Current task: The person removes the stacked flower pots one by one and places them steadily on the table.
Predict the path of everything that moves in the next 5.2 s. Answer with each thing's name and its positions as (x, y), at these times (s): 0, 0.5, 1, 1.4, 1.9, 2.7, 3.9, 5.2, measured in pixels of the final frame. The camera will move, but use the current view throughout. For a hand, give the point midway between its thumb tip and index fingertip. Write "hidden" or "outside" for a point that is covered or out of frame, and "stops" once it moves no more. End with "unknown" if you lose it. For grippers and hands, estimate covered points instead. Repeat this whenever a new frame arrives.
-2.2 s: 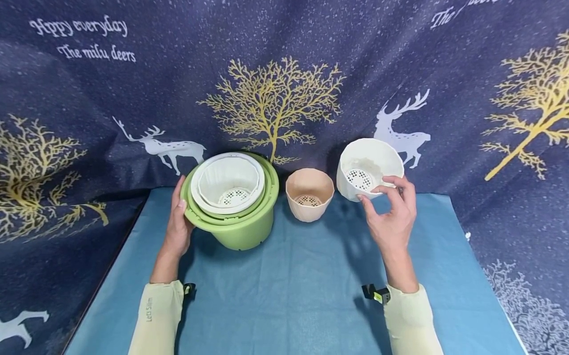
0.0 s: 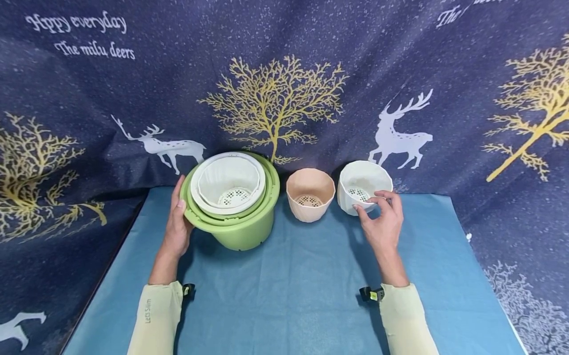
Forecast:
right hand: (363, 204) (362, 207) (361, 209) (361, 210) (360, 208) (362, 204) (353, 197) (335, 191)

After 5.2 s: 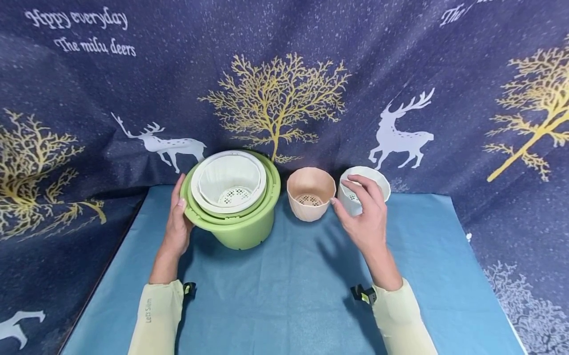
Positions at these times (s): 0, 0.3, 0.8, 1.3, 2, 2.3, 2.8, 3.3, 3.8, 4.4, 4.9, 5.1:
right hand: (337, 190) (330, 189) (321, 186) (311, 187) (295, 191) (287, 192) (275, 195) (262, 196) (250, 198) (239, 201) (236, 203) (235, 204)

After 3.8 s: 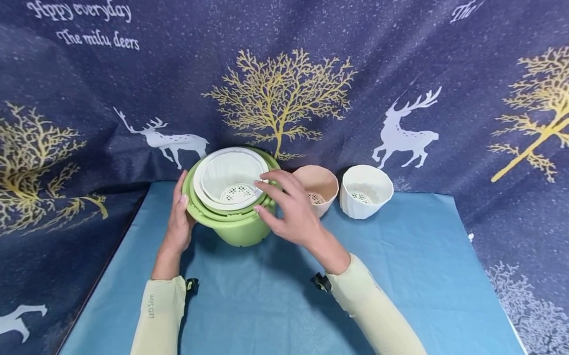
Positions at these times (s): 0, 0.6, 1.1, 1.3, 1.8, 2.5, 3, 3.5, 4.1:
right hand: (253, 196) (242, 198) (238, 200) (238, 202) stops

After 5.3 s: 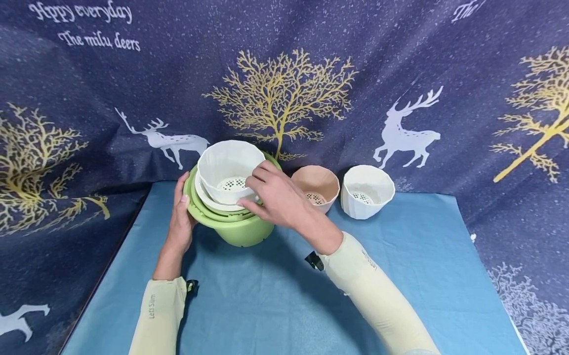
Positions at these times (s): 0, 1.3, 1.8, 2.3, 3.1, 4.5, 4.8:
larger white ribbed flower pot: (231, 173) (234, 165) (236, 163) (242, 157) (257, 153) (296, 152) (306, 152)
right hand: (243, 196) (246, 191) (247, 191) (252, 188) (268, 186) (304, 186) (314, 186)

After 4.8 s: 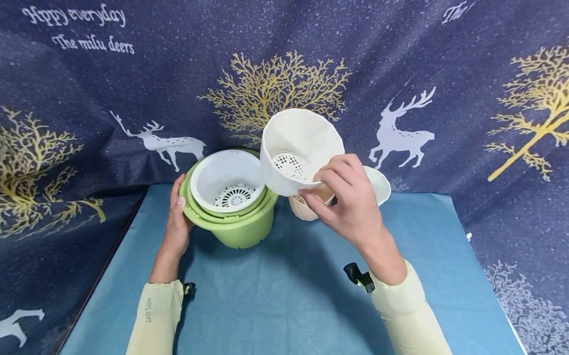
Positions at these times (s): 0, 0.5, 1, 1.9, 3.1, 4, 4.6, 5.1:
larger white ribbed flower pot: (300, 153) (319, 151) (335, 151) (364, 154) (404, 159) (427, 167) (439, 173) (443, 176)
right hand: (308, 186) (325, 185) (340, 185) (369, 188) (405, 191) (426, 195) (437, 197) (438, 197)

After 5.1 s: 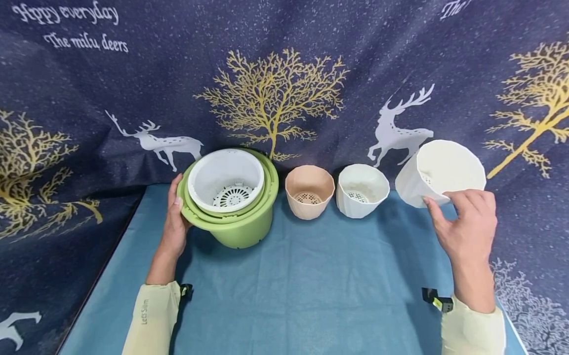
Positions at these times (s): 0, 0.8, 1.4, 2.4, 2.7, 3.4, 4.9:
larger white ribbed flower pot: (442, 175) (432, 181) (426, 186) (417, 194) stops
right hand: (437, 195) (428, 197) (421, 203) (412, 208) (411, 208) (410, 207) (407, 198)

